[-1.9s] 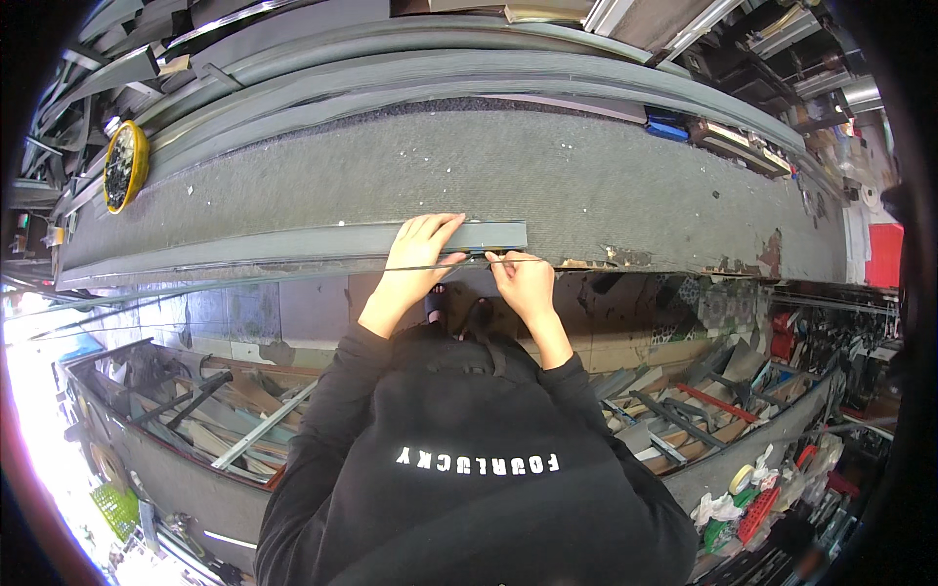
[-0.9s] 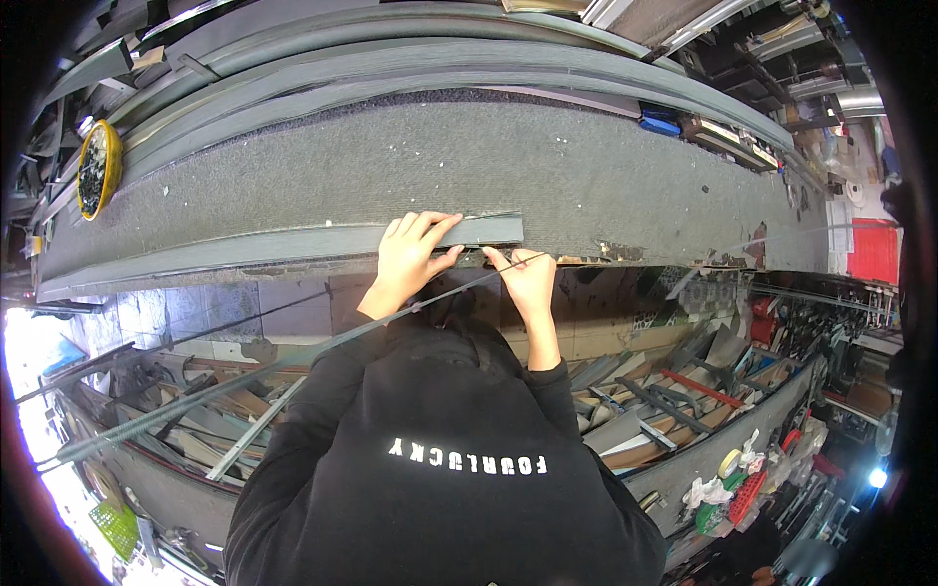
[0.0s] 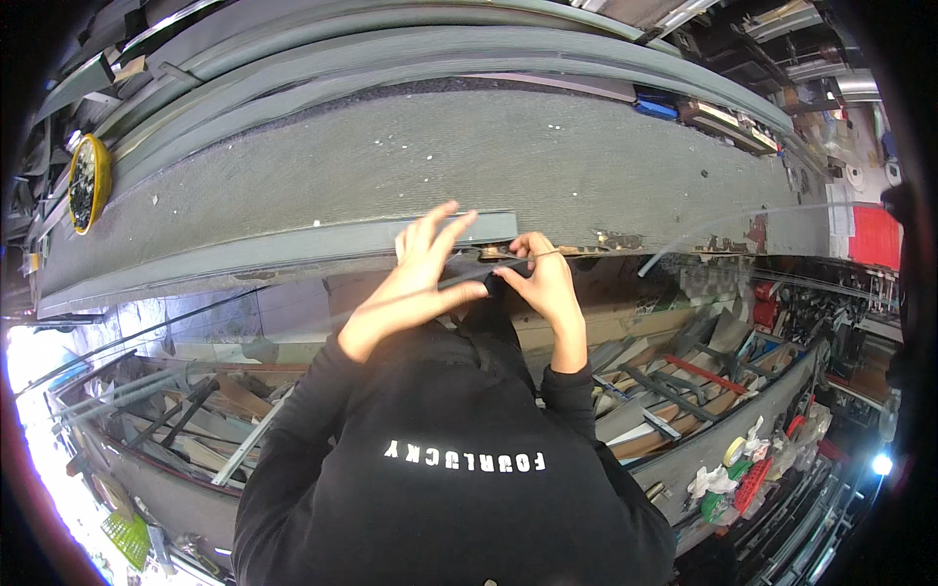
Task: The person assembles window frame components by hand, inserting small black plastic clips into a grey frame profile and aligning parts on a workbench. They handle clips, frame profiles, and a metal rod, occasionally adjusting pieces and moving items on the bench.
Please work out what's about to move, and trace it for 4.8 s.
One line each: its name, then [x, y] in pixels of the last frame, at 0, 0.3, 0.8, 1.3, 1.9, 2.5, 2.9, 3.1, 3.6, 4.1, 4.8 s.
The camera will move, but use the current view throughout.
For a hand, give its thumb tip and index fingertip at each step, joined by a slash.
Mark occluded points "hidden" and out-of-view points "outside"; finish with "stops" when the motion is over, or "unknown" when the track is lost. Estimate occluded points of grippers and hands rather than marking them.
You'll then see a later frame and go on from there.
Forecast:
thin grey cord bundle: [498, 265] [597, 307] [603, 280] [614, 269] [576, 289] [610, 272] hidden hidden hidden hidden [480, 254]
left hand: [478, 292]/[469, 215] [631, 367]/[649, 265] unknown
right hand: [501, 269]/[519, 254] [560, 304]/[568, 257] [672, 287]/[666, 279] [607, 285]/[586, 268] [648, 286]/[638, 289] [650, 285]/[649, 282] [653, 290]/[651, 295] [562, 272]/[547, 257] [478, 271]/[465, 261] [493, 277]/[479, 271] [496, 270]/[484, 269]

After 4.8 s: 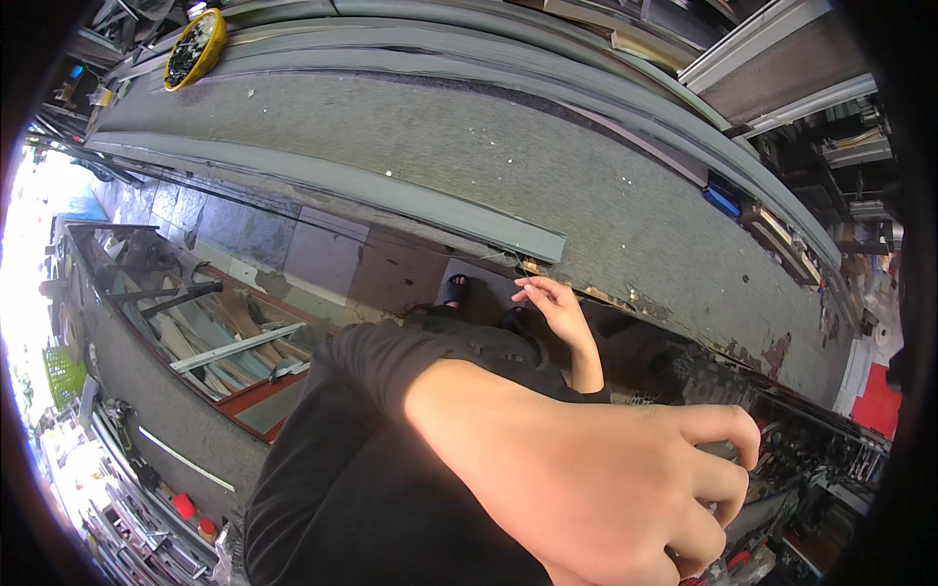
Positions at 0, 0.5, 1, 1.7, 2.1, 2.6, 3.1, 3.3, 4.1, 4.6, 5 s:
long grey frame profile: [322, 173] [322, 173] [322, 173] [320, 176] [316, 177] [306, 188] [313, 179] [310, 190] [326, 198] stops
thin grey cord bundle: [519, 268] [523, 270] [523, 272] [530, 269] [526, 235] [526, 264] [532, 282] [547, 267] stops
left hand: outside/[637, 565] outside/[601, 558] outside/[604, 554] [505, 242]/[502, 207] [498, 216]/[483, 211] [450, 209]/[470, 213] [462, 194]/[478, 208] [458, 209]/[479, 221] [456, 210]/[476, 219] [445, 211]/[472, 216] [448, 209]/[472, 215]
right hand: [528, 288]/[516, 284] [528, 288]/[518, 286] [530, 287]/[519, 287] [547, 285]/[539, 293] [547, 223]/[538, 230] [524, 259]/[515, 263] [520, 341]/[515, 352] [578, 225]/[575, 235] [567, 241]/[561, 251] [519, 293]/[518, 303] [508, 269]/[506, 298]

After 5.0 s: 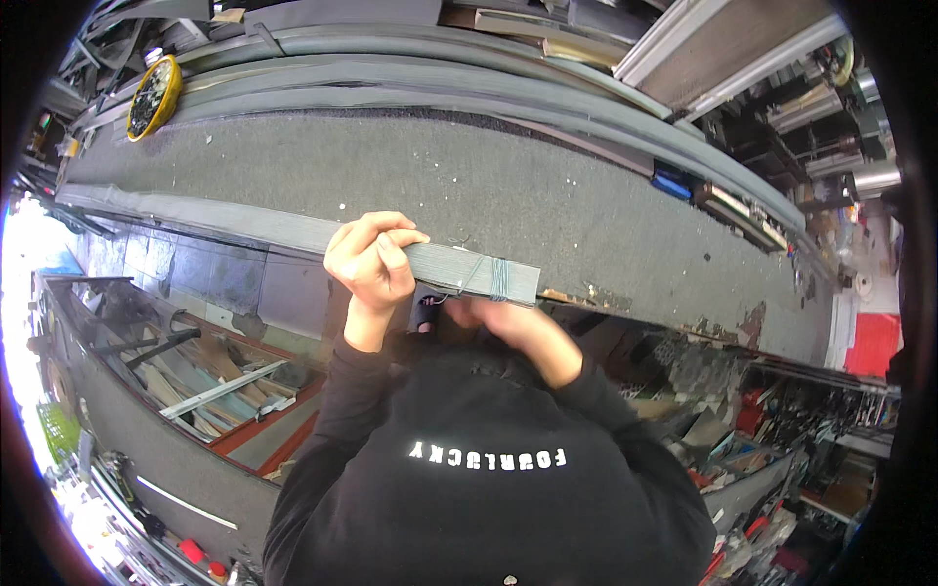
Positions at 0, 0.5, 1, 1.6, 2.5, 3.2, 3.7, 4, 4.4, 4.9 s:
left hand: [393, 234]/[417, 237] [398, 234]/[423, 236] [397, 243]/[421, 240] [394, 252]/[419, 245] stops
right hand: [458, 283]/[461, 310] [474, 378]/[473, 381] [514, 307]/[509, 321] [472, 281]/[473, 294] [482, 336]/[486, 341] [525, 262]/[523, 282] [483, 307]/[484, 318] [520, 248]/[519, 267] [525, 254]/[524, 270] [499, 267]/[494, 274]

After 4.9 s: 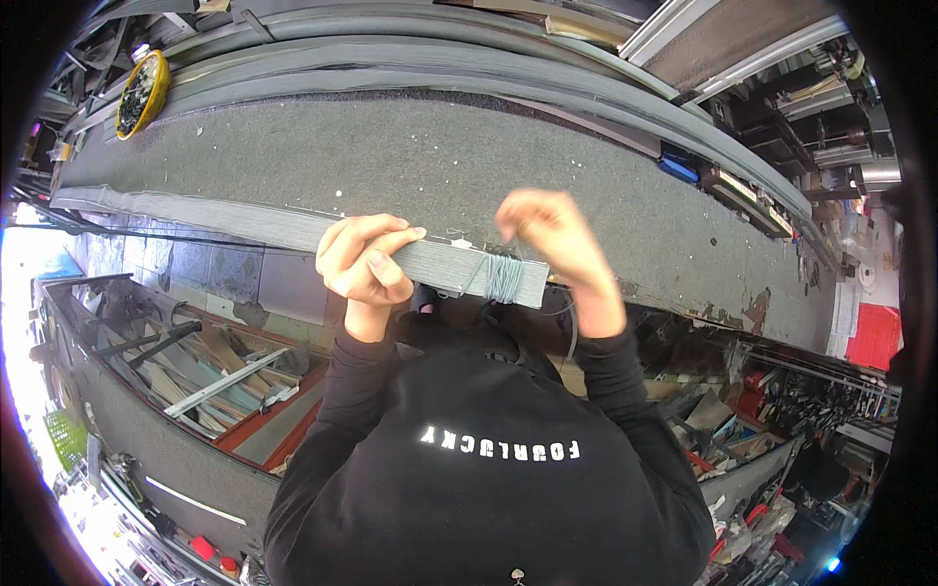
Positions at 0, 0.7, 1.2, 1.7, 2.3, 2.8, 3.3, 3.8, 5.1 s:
long grey frame profile: [281, 229] [282, 230] [273, 233] [264, 247] [272, 249] [257, 280] [263, 261] [276, 208] [287, 195]
thin grey cord bundle: [503, 278] [500, 280] [500, 284] [499, 308] [491, 316] [489, 370] [494, 334] [497, 244] [478, 219]
left hand: [390, 245]/[416, 226] [388, 248]/[413, 227] [392, 254]/[416, 237] [388, 280]/[409, 255] [390, 281]/[412, 264] [354, 363]/[390, 317] [375, 312]/[402, 283] [423, 211]/[438, 214] [452, 232]/[445, 236]
right hand: [504, 256]/[499, 263] [517, 332]/[516, 344] [485, 365]/[490, 362] [478, 236]/[473, 244] [440, 292]/[444, 271] [446, 325]/[440, 329] [470, 296]/[478, 299] [491, 230]/[498, 222] [471, 228]/[478, 201]

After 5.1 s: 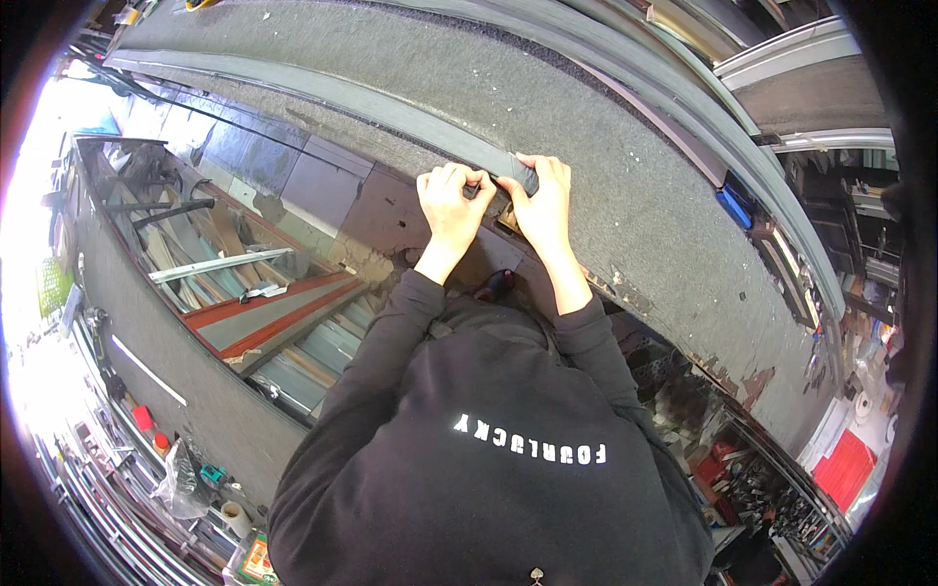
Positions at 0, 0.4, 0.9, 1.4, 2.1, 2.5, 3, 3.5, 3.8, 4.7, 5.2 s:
long grey frame profile: [330, 91] [328, 90] [328, 90] [328, 90] [328, 90] [328, 90] [328, 90] [328, 90] [328, 90] [347, 83] [228, 49]
thin grey cord bundle: [516, 174] [525, 182] [525, 182] [525, 182] [525, 182] [525, 182] [525, 182] [525, 182] [525, 182] [463, 97] [185, 19]
thin grey cord bundle: [300, 149] [451, 189] [323, 117] [240, 77] [249, 120] [242, 131] [246, 126] [252, 125] [250, 135] [203, 103] [228, 123]
left hand: [485, 179]/[477, 180] [443, 189]/[435, 189] [161, 87]/[180, 73] [233, 72]/[246, 85] [225, 90]/[231, 87] [233, 86]/[234, 83] [233, 82]/[230, 81] [230, 83]/[232, 82] [233, 82]/[231, 83] [199, 56]/[201, 65] [200, 57]/[205, 63]
right hand: [505, 181]/[522, 157] [468, 200]/[466, 183] [315, 85]/[324, 93] [241, 75]/[249, 79] [239, 89]/[247, 53] [249, 85]/[247, 57] [249, 81]/[247, 56] [247, 78]/[248, 56] [246, 78]/[247, 56] [498, 128]/[514, 95] [30, 278]/[32, 274]

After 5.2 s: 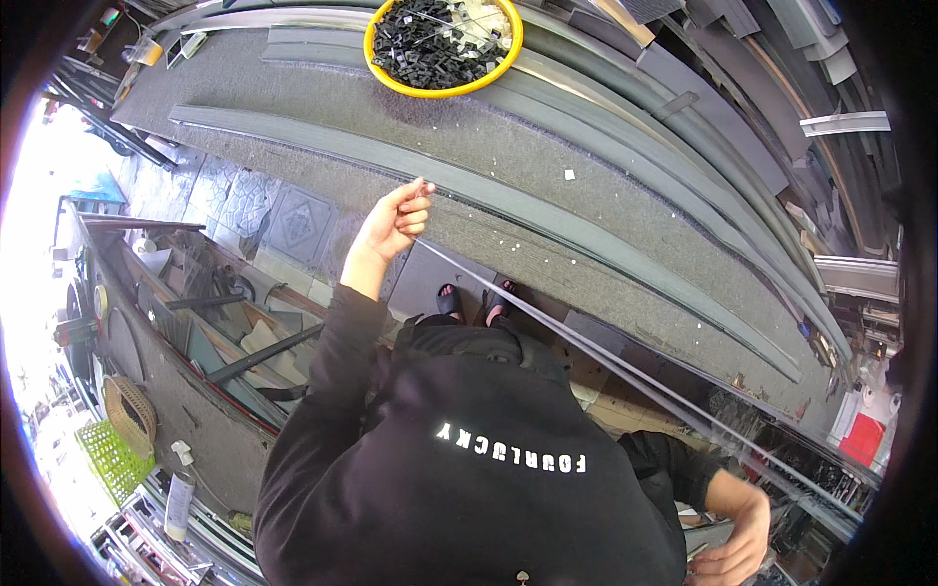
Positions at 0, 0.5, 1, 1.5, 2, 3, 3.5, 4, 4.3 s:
long grey frame profile: [491, 193] [466, 186] [465, 185] [479, 185] [478, 189] [440, 156] [383, 164] [378, 148] [379, 146]
thin grey cord bundle: [564, 333] [556, 277] [549, 276] [558, 278] [557, 266] [346, 273] [300, 180] [302, 155] [316, 161]
left hand: [421, 185]/[433, 198] [412, 189]/[394, 193] [418, 175]/[396, 194] [419, 164]/[404, 184] [417, 158]/[406, 178] [252, 136]/[245, 159] [255, 119]/[241, 137] [260, 102]/[249, 124] [258, 110]/[250, 128]
right hand: [728, 584]/outside [441, 202]/[453, 159] [444, 188]/[449, 174] [440, 182]/[445, 177] [439, 181]/[452, 179] [480, 148]/[487, 140] [279, 120]/[289, 104] [273, 114]/[285, 118] [273, 119]/[284, 116]

